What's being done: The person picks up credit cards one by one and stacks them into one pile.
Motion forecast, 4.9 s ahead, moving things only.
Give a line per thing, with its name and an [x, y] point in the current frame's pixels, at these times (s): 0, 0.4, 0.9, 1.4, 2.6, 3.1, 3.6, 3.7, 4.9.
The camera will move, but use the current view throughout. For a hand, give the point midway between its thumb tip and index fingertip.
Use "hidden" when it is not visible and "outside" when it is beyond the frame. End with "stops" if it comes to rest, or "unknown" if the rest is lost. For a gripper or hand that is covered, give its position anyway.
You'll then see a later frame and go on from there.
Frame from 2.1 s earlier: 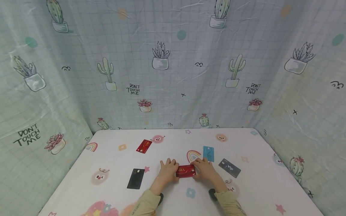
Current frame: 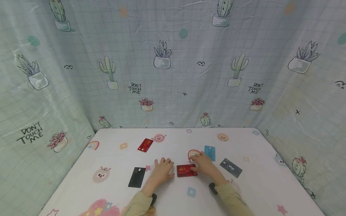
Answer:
left hand: [173, 170] [166, 167] [157, 161] [148, 153] [143, 152] stops
right hand: [189, 165] [184, 163] [178, 159] [171, 153] [150, 148] [151, 150] stops

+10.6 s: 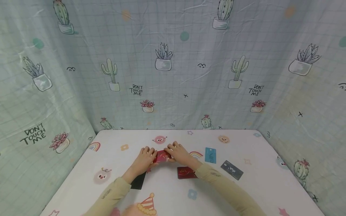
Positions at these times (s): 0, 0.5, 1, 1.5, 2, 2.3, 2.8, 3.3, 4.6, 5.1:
red VIP card: [163, 156] [165, 159] [170, 161] [173, 162] [175, 164] [178, 166] [183, 169] [185, 170] [187, 170] [188, 171]
left hand: [156, 159] [159, 161] [163, 163] [166, 164] [169, 166] [172, 168] [176, 171] [179, 171] stops
right hand: [164, 156] [167, 158] [171, 160] [174, 162] [177, 165] [179, 167] [184, 169] [187, 170] [193, 170] [193, 171]

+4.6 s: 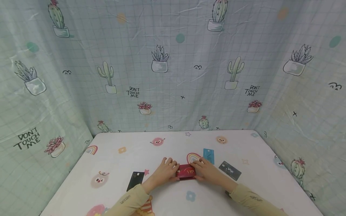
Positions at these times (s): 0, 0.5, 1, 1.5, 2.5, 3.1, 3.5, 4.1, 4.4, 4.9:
left hand: [179, 173] [178, 174] [178, 176] [178, 176] [178, 176] [178, 175] [178, 174] [179, 179] [174, 183] [163, 193]
right hand: [191, 171] [191, 172] [191, 174] [191, 175] [191, 174] [191, 175] [192, 175] [191, 174] [189, 176] [180, 178]

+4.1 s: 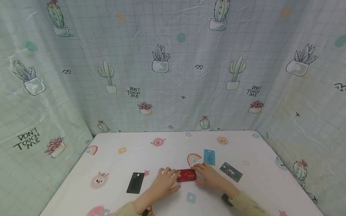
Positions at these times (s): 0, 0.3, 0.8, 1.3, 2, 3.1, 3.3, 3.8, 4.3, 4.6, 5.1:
left hand: [179, 180] [175, 185] [163, 195] [140, 200] [122, 191] [128, 184] [129, 183] [132, 185] [134, 184] stops
right hand: [191, 176] [189, 178] [180, 179] [166, 182] [150, 180] [139, 172] [138, 171] [138, 176] [140, 179] stops

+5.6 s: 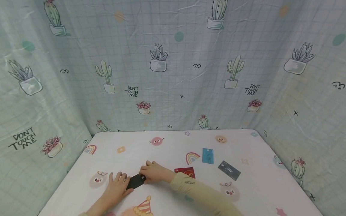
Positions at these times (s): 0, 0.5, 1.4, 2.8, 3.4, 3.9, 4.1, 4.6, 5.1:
black card: [136, 181] [137, 181] [138, 181] [141, 180] [142, 181] [145, 181] [146, 181] [148, 180] [151, 179]
left hand: [130, 185] [131, 185] [132, 184] [134, 183] [136, 184] [139, 183] [140, 182] [142, 182] [144, 181]
right hand: [141, 180] [140, 180] [141, 180] [142, 180] [144, 180] [147, 180] [149, 180] [150, 181] [155, 179]

